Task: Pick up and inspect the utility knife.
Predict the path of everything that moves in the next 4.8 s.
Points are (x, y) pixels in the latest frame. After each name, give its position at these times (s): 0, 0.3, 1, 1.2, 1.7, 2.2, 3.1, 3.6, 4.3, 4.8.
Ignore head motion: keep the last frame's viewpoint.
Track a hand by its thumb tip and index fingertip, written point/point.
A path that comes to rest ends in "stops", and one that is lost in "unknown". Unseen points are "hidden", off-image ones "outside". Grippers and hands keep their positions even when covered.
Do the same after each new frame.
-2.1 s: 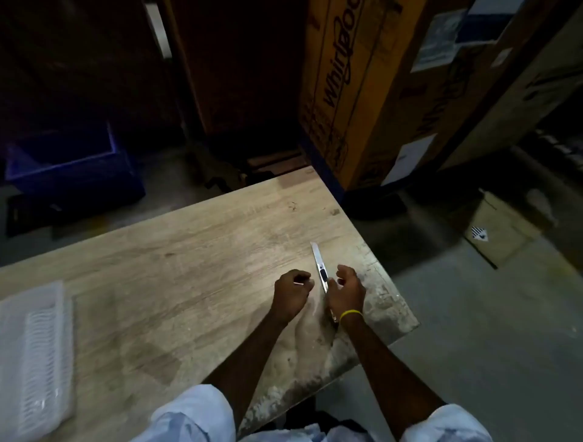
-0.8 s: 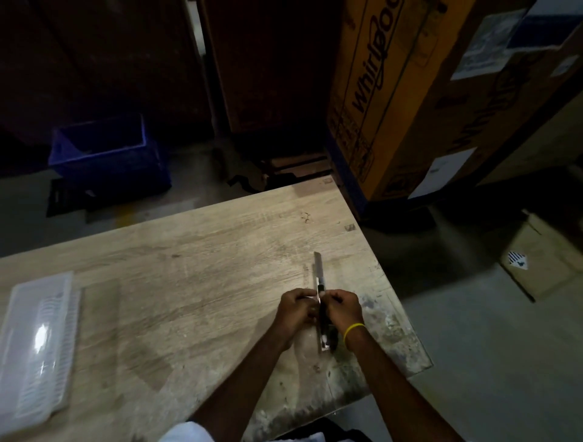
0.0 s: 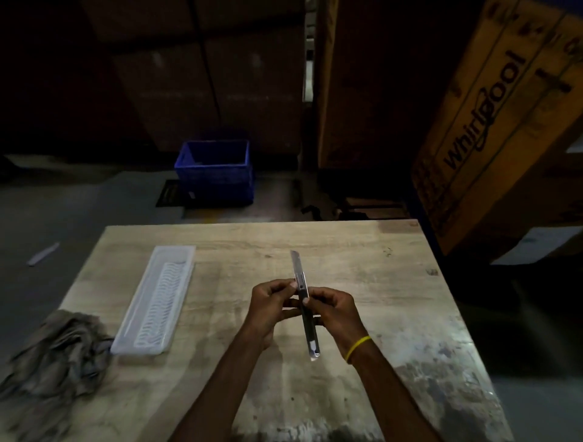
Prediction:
silver and black utility knife: (307, 314) (287, 315) (280, 296) (280, 298) (278, 299) (279, 299) (282, 299) (288, 306) (310, 331) (354, 378)
left hand: (298, 286)/(303, 287) (278, 288)/(283, 287) (267, 287)/(270, 284) (266, 288)/(269, 285) (263, 289)/(249, 272) (257, 288)/(251, 275) (255, 295)/(250, 277) (257, 314)/(252, 300) (282, 341)/(277, 328) (323, 391)/(322, 378)
right hand: (306, 302)/(300, 294) (289, 308)/(283, 296) (281, 292)/(290, 315) (280, 295)/(288, 315) (281, 301)/(284, 310) (286, 304)/(286, 304) (296, 310)/(295, 302) (305, 309)/(312, 300) (323, 332)/(337, 327) (366, 379)/(382, 378)

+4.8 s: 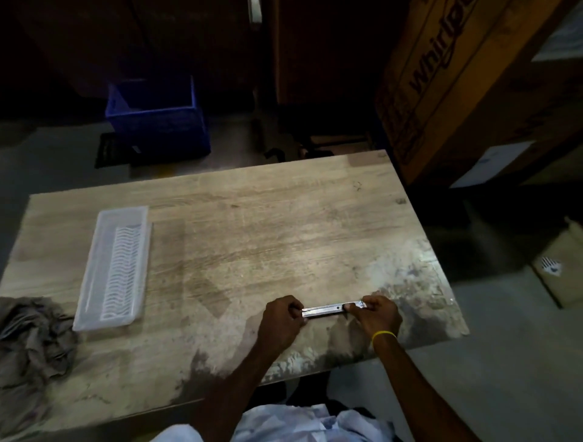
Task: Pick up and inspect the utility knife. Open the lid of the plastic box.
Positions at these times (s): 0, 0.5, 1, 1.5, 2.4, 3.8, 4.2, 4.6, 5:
clear plastic box with wavy insert: (117, 269) (117, 269) (117, 269) (119, 265) (225, 268) (258, 271) (267, 257) (267, 256) (252, 263)
clear plastic lid: (113, 265) (113, 265) (113, 265) (116, 262) (226, 264) (258, 268) (267, 253) (267, 252) (252, 261)
left hand: (306, 325)/(303, 315) (298, 316)/(306, 316) (269, 309)/(262, 302) (109, 287)/(68, 287) (229, 303)/(223, 301) (249, 300)/(240, 292) (251, 281)/(245, 256) (253, 280)/(244, 255) (276, 301)/(269, 297)
right hand: (345, 308)/(359, 305) (348, 310)/(364, 306) (336, 301)/(347, 296) (217, 308)/(217, 303) (209, 327)/(223, 279) (267, 357)/(262, 302) (283, 317)/(265, 284) (284, 315)/(264, 280) (307, 290)/(297, 259)

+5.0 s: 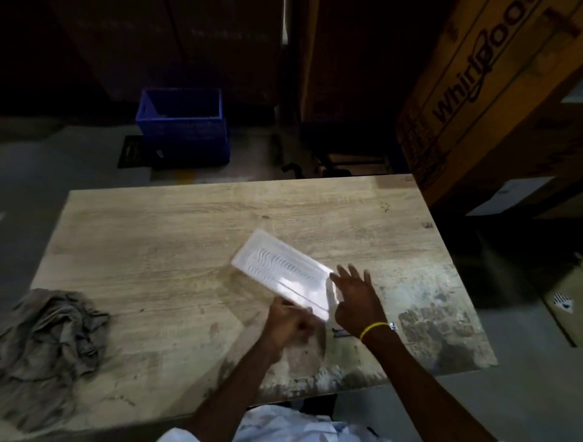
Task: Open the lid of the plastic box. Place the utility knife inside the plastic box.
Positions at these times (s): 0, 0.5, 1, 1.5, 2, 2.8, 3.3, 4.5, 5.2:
clear plastic box with wavy insert: (285, 275) (312, 285) (319, 282) (320, 283) (321, 282) (300, 302) stops
clear plastic lid: (286, 272) (313, 282) (319, 279) (320, 279) (321, 279) (300, 295) (304, 291) (374, 266) (357, 253)
left hand: (310, 315)/(304, 311) (261, 275)/(254, 263) (277, 306)/(268, 302) (279, 306)/(267, 304) (285, 304)/(264, 307) (263, 297)/(286, 302) (274, 302)/(288, 302) (284, 324)/(280, 301) (285, 327)/(286, 308)
right hand: (342, 306)/(332, 274) (345, 313)/(322, 283) (295, 342)/(295, 295) (296, 337)/(294, 294) (299, 341)/(295, 295) (266, 322)/(322, 277) (276, 314)/(322, 274) (383, 281)/(381, 269) (367, 263)/(379, 262)

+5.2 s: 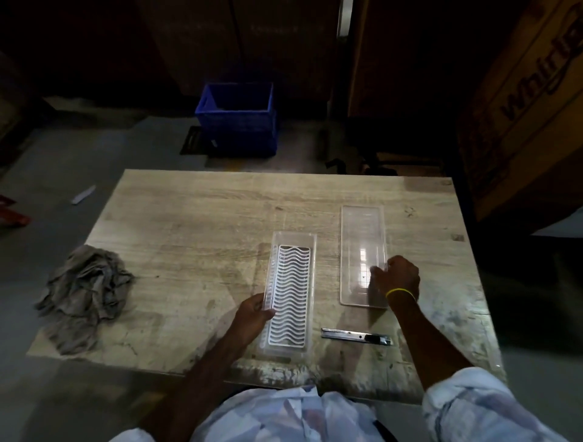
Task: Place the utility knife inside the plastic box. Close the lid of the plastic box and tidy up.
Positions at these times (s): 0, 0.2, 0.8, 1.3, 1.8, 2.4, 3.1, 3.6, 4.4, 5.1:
silver and black utility knife: (356, 337) (356, 337) (355, 345) (356, 348) (369, 338) (311, 282) (289, 289) (293, 290) stops
left hand: (272, 315)/(277, 298) (273, 313)/(277, 299) (277, 310)/(280, 300) (283, 314)/(281, 302) (271, 295)/(278, 298) stops
right hand: (371, 268)/(386, 269) (377, 276)/(381, 273) (361, 353)/(367, 341) (362, 362)/(366, 354) (357, 362)/(371, 359) (296, 302)/(314, 292) (278, 313)/(288, 299) (290, 311)/(295, 301) (299, 300)/(301, 286) (347, 288)/(385, 297)

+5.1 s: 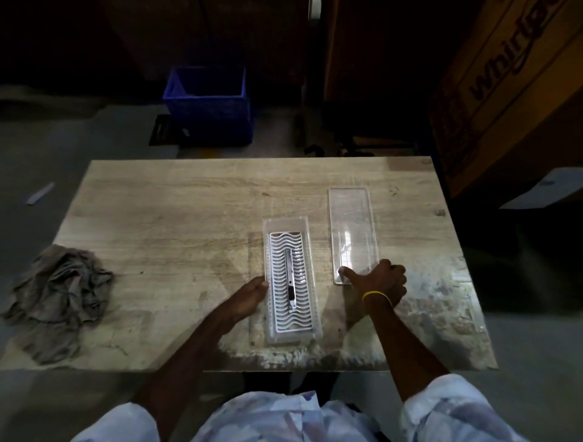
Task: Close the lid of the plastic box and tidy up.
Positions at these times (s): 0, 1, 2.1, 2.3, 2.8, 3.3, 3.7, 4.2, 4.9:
silver and black utility knife: (291, 279) (291, 279) (290, 276) (288, 277) (280, 273) (280, 273) (282, 273) stops
clear plastic box with wavy insert: (291, 279) (287, 281) (288, 280) (289, 279) (281, 272) (287, 271) stops
clear plastic lid: (353, 235) (307, 243) (290, 275) (291, 276) (281, 268) (288, 267) stops
left hand: (269, 279)/(275, 275) (264, 276)/(271, 273) (269, 261)/(269, 256) (269, 266)/(268, 256) (254, 282)/(258, 308) (235, 241)/(233, 240) (240, 251)/(227, 249) (231, 230)/(229, 246) (231, 231)/(236, 246)
right hand: (341, 268)/(377, 273) (318, 286)/(302, 255) (287, 347)/(277, 324) (291, 339)/(282, 329) (360, 291)/(361, 282) (337, 269)/(346, 274) (340, 264)/(349, 265) (345, 248)/(345, 266) (344, 247)/(344, 276)

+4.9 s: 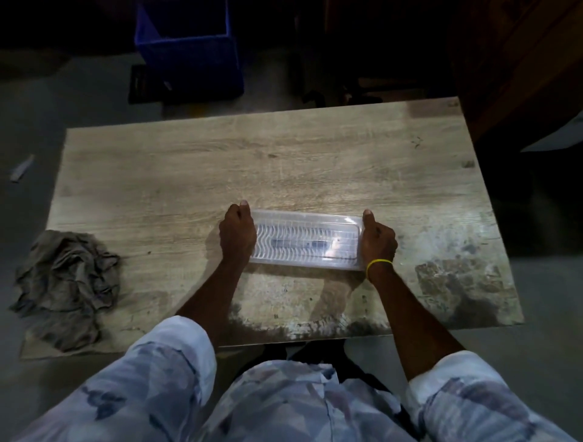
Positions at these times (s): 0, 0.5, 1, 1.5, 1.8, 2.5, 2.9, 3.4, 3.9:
silver and black utility knife: (301, 244) (301, 244) (301, 244) (301, 244) (301, 244) (295, 237) (280, 199) (284, 200) (284, 201)
clear plastic box with wavy insert: (305, 242) (300, 241) (300, 240) (303, 240) (303, 239) (300, 232) (284, 193) stops
clear plastic lid: (305, 239) (300, 238) (300, 238) (303, 237) (302, 236) (300, 228) (284, 190) stops
left hand: (241, 202)/(247, 218) (329, 210)/(317, 216) (330, 208)/(317, 216) (293, 236)/(284, 207) (293, 237)/(283, 207) (242, 245)/(239, 230) (228, 213)/(226, 198) (232, 210)/(230, 200) (234, 209)/(229, 202)
right hand: (368, 211)/(370, 243) (369, 210)/(365, 235) (366, 209)/(363, 237) (316, 247)/(331, 216) (315, 248)/(330, 217) (357, 250)/(366, 234) (339, 205)/(349, 188) (341, 206)/(352, 187) (338, 202)/(351, 191)

